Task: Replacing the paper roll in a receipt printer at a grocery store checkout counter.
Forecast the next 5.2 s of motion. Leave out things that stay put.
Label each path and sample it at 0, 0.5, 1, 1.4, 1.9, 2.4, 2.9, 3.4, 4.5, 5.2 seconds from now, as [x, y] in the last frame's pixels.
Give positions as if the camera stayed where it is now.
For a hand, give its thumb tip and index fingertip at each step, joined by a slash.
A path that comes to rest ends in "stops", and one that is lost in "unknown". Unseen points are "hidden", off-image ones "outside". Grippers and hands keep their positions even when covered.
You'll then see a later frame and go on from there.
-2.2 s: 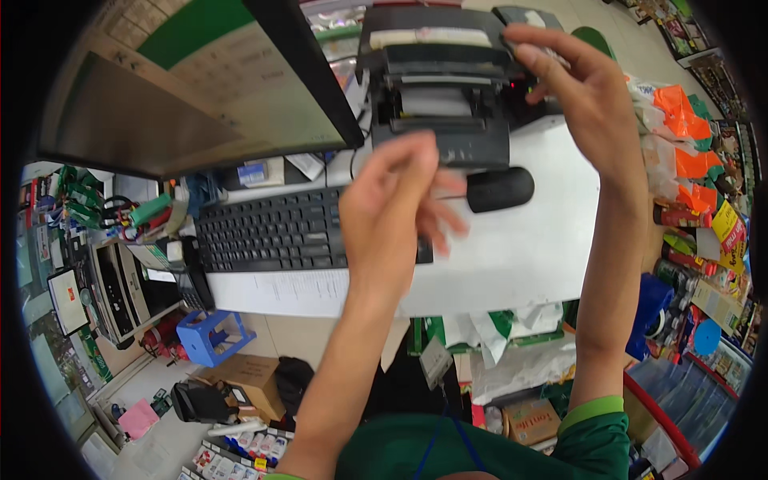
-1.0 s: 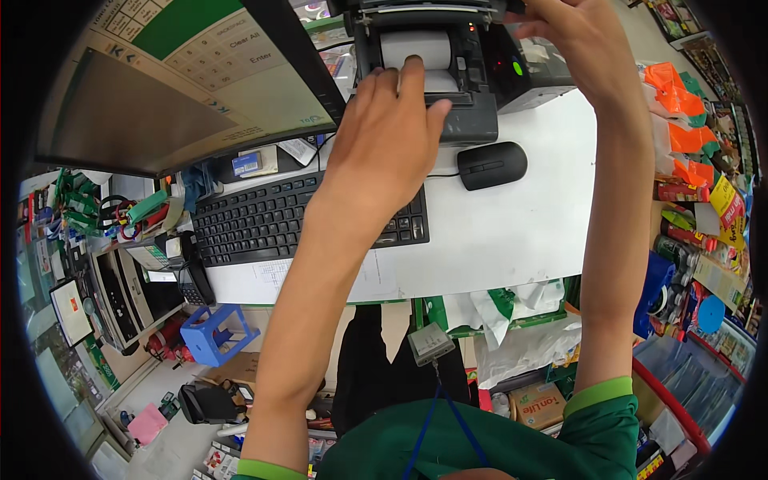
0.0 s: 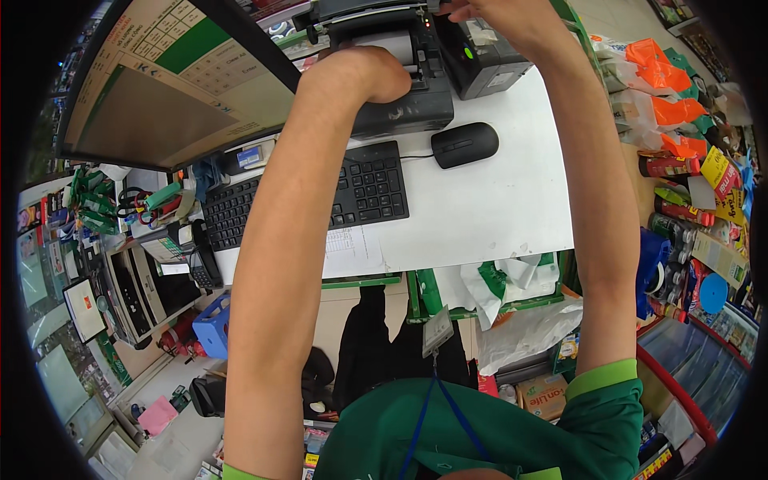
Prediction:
black receipt printer lid: [366, 8] [373, 19] [374, 42] [358, 47] stops
blank strip of receipt paper: hidden hidden [402, 91] [378, 74] [378, 74] [373, 71] [438, 307] hidden hidden hidden
left hand: [384, 78]/[375, 70] [379, 94]/[386, 89] [383, 109]/[388, 105] [351, 280]/[347, 268] [256, 251]/[247, 238] [265, 258]/[246, 232] [288, 220]/[267, 186] [305, 206]/[285, 169] [376, 283]/[383, 306] [450, 324]/[438, 308]
right hand: outside outside/[430, 2] [450, 52]/[411, 43] [484, 87]/[458, 50] [441, 249]/[451, 226] [430, 57]/[441, 28] [459, 279]/[453, 285] [463, 276]/[466, 299] [385, 320]/[386, 295] [485, 318]/[468, 317]

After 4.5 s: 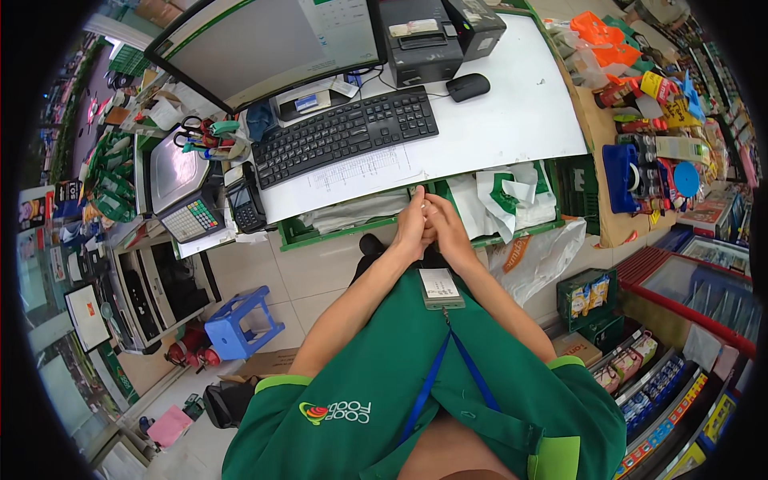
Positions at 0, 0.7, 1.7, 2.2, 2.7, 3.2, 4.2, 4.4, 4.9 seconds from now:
printed paper receipt: hidden hidden [418, 29] [418, 29] [414, 22] [384, 120] [386, 199] [386, 199] [396, 193]
black box-shaped barcode scanner: [475, 25] [475, 25] [475, 25] [475, 25] [475, 25] [475, 25] outside outside outside
left hand: [418, 190]/[425, 209] [480, 228]/[466, 224] [362, 270]/[360, 280] [353, 276]/[355, 283] [359, 294]/[361, 301] [393, 125]/[390, 124] [392, 202]/[393, 197] [391, 203]/[394, 198] [387, 206]/[392, 190]
right hand: [432, 209]/[427, 198] [505, 234]/[490, 239] [571, 228]/[571, 230] [443, 22]/[440, 24] [431, 16]/[431, 21] [419, 105]/[418, 113] outside outside outside

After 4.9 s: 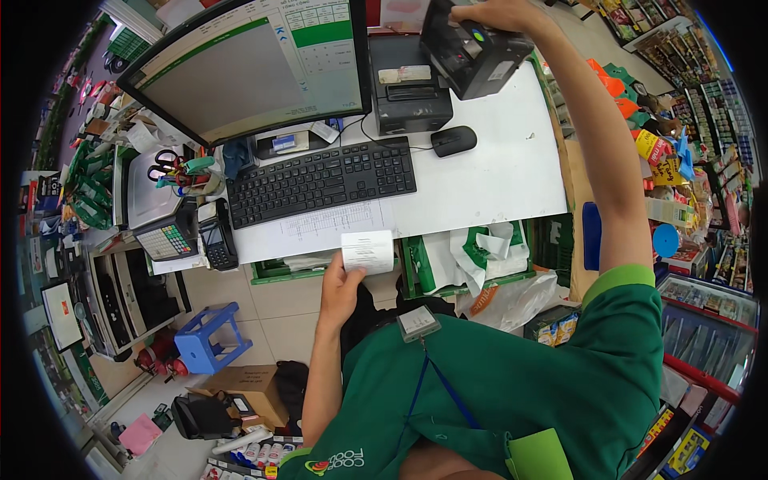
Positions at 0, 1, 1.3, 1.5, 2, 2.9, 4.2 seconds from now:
printed paper receipt: [367, 252] [400, 68] [408, 72] [411, 77] [405, 79] [409, 73] [431, 206]
black box-shaped barcode scanner: [474, 48] [497, 44] [494, 40] [495, 38] [496, 39] [496, 33] [436, 24]
left hand: [357, 268]/[363, 251] [399, 34]/[403, 13] [417, 41]/[413, 24] [423, 43]/[413, 29] [422, 41]/[417, 30] [424, 44]/[417, 30] [436, 177]/[411, 160]
right hand: [464, 17]/[499, 18] [486, 27]/[497, 7] [484, 26]/[487, 1] [484, 22]/outside [490, 27]/outside [496, 23]/outside [451, 28]/outside

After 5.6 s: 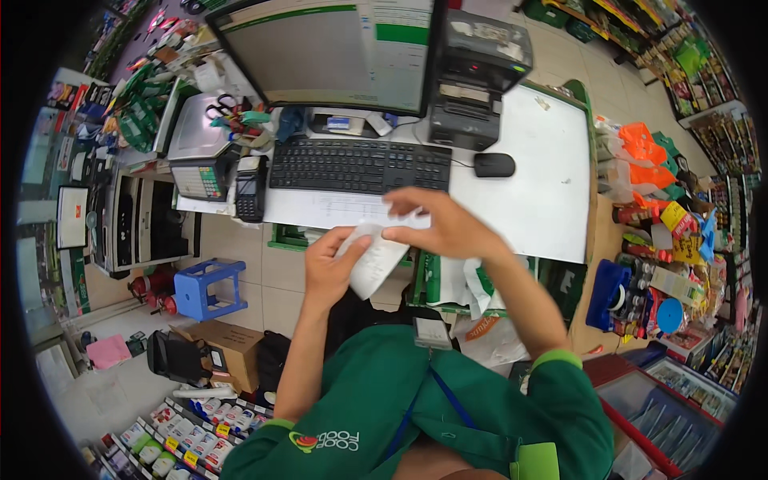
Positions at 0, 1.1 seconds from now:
printed paper receipt: [373, 258] [234, 71]
left hand: [366, 241]/[366, 230] [226, 69]/[232, 73]
right hand: [392, 233]/[391, 207] [199, 59]/[217, 48]

